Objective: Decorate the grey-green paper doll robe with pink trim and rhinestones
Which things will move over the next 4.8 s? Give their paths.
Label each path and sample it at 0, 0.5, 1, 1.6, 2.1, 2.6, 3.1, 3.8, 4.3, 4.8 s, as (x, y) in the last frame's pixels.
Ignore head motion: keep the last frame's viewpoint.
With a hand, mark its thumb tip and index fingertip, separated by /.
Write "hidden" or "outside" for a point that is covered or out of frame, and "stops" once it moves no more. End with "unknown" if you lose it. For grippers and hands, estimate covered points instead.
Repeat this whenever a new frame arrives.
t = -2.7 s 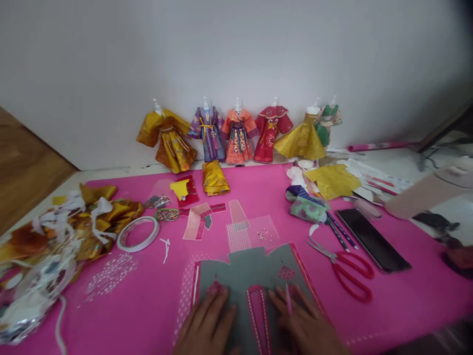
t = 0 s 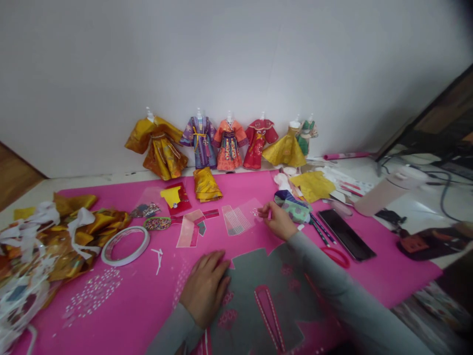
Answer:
grey-green paper doll robe: (262, 299) (262, 299) (261, 293) (259, 289) (261, 289) (261, 289) (261, 289) (261, 289) (262, 293) (263, 302)
pink rhinestone picker pen: (268, 214) (275, 245) (283, 282) (262, 245) (260, 235) (265, 229) (260, 224) (263, 225) (276, 264) (229, 266)
left hand: (226, 275)/(231, 263) (226, 277)/(230, 263) (224, 273)/(228, 261) (217, 269)/(222, 261) (218, 269)/(223, 261) (218, 270)/(223, 262) (218, 269)/(223, 262) (215, 266)/(218, 268) (208, 267)/(210, 267) (215, 265)/(216, 267)
right hand: (265, 218)/(265, 213) (274, 249)/(269, 253) (275, 287)/(268, 261) (267, 253)/(250, 235) (265, 239)/(252, 230) (265, 228)/(259, 226) (258, 223)/(256, 223) (259, 223)/(260, 223) (265, 263)/(265, 263) (222, 271)/(220, 261)

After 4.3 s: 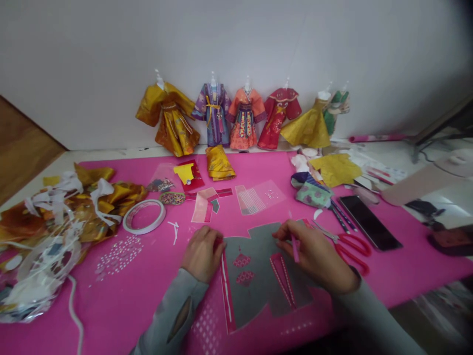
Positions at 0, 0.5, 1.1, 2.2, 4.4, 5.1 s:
pink rhinestone picker pen: (294, 245) (243, 243) (257, 234) (259, 235) (257, 234) (254, 236)
left hand: (222, 242)/(223, 242) (230, 240)/(230, 242) (236, 244)/(229, 253) (244, 253)/(233, 261) unknown
right hand: (282, 243)/(282, 242) (236, 247)/(235, 237) (240, 234)/(246, 231) (242, 233)/(252, 232) (240, 233)/(246, 232) (238, 235)/(243, 235)

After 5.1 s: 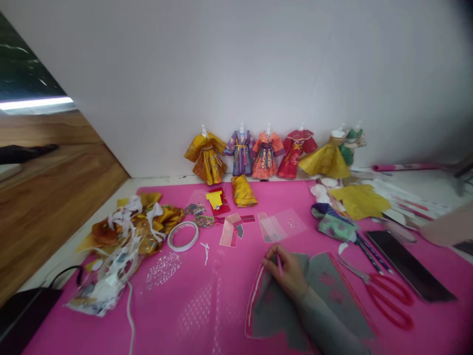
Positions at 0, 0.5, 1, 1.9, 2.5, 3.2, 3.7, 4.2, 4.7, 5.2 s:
grey-green paper doll robe: (305, 294) (312, 307) (308, 299) (306, 303) (308, 305) (304, 299) (300, 298) (302, 301) (307, 301) (309, 301)
pink rhinestone picker pen: (279, 262) (278, 259) (285, 255) (287, 268) (288, 268) (288, 258) (309, 235) (305, 240) stops
right hand: (263, 260)/(268, 260) (267, 262)/(268, 254) (269, 255)/(270, 250) (268, 268)/(273, 264) (270, 269)/(277, 265) (292, 264)/(278, 241) (313, 245)/(306, 232) (287, 252)/(284, 246) (260, 271)/(264, 274) (261, 272)/(268, 278)

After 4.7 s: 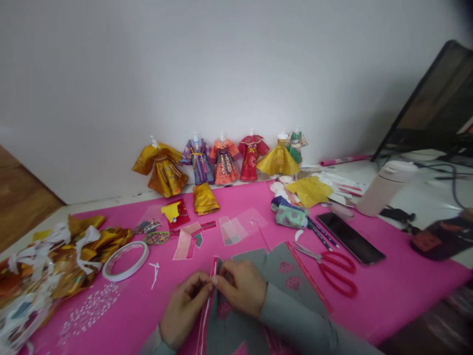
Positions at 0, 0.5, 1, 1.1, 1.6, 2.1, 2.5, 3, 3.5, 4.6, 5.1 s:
grey-green paper doll robe: (262, 301) (265, 300) (264, 302) (263, 307) (255, 309) (257, 306) (256, 304) (256, 302) (256, 300) (256, 296) (259, 296)
left hand: (216, 280)/(211, 292) (219, 286)/(217, 292) (217, 287)/(215, 294) (215, 288)/(214, 295) (216, 292)/(214, 297) (216, 292)/(212, 295) (212, 288)/(209, 295) (216, 293)/(214, 299) (206, 279)/(206, 274) (210, 284)/(209, 270) (213, 284)/(211, 273)
right hand: (212, 280)/(220, 284) (213, 281)/(222, 286) (217, 280)/(224, 285) (217, 280)/(225, 285) (214, 283)/(225, 288) (217, 292)/(219, 291) (222, 276)/(218, 272) (218, 269)/(222, 278) (221, 291)/(216, 296) (225, 353)/outside outside

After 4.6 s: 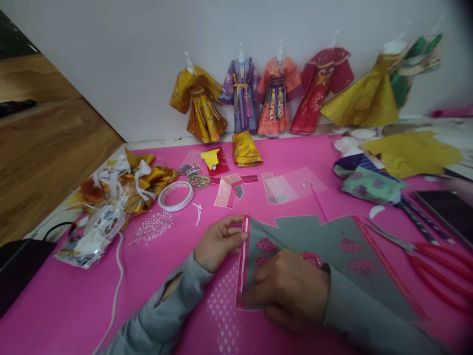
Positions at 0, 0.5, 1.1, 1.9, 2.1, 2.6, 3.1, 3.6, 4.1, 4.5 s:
grey-green paper doll robe: (310, 264) (311, 264) (309, 261) (310, 261) (313, 266) (314, 270) (313, 271) (313, 275) stops
left hand: (253, 236)/(249, 221) (257, 238)/(253, 225) (253, 235)/(246, 219) (253, 232)/(248, 218) (254, 234)/(247, 221) (256, 247)/(250, 230) (259, 236)/(248, 234) (270, 252)/(265, 245) (268, 251)/(255, 256) (266, 250)/(258, 256)
right hand: (268, 304)/(247, 315) (257, 302)/(243, 298) (255, 298)/(246, 290) (257, 297)/(247, 289) (261, 289)/(257, 283) (270, 259)/(258, 260) (271, 246)/(255, 241) (264, 230)/(262, 234) (262, 232)/(264, 241) (264, 229)/(269, 239)

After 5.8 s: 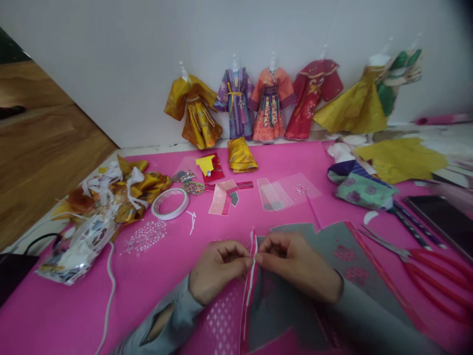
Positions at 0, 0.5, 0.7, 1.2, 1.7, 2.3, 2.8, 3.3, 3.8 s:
right hand: (256, 258)/(259, 264) (254, 259)/(259, 264) (254, 259)/(259, 264) (254, 259)/(259, 264) (248, 261)/(259, 266) (252, 259)/(258, 264) (257, 255)/(262, 248) (257, 260)/(252, 264) (259, 261)/(256, 269)

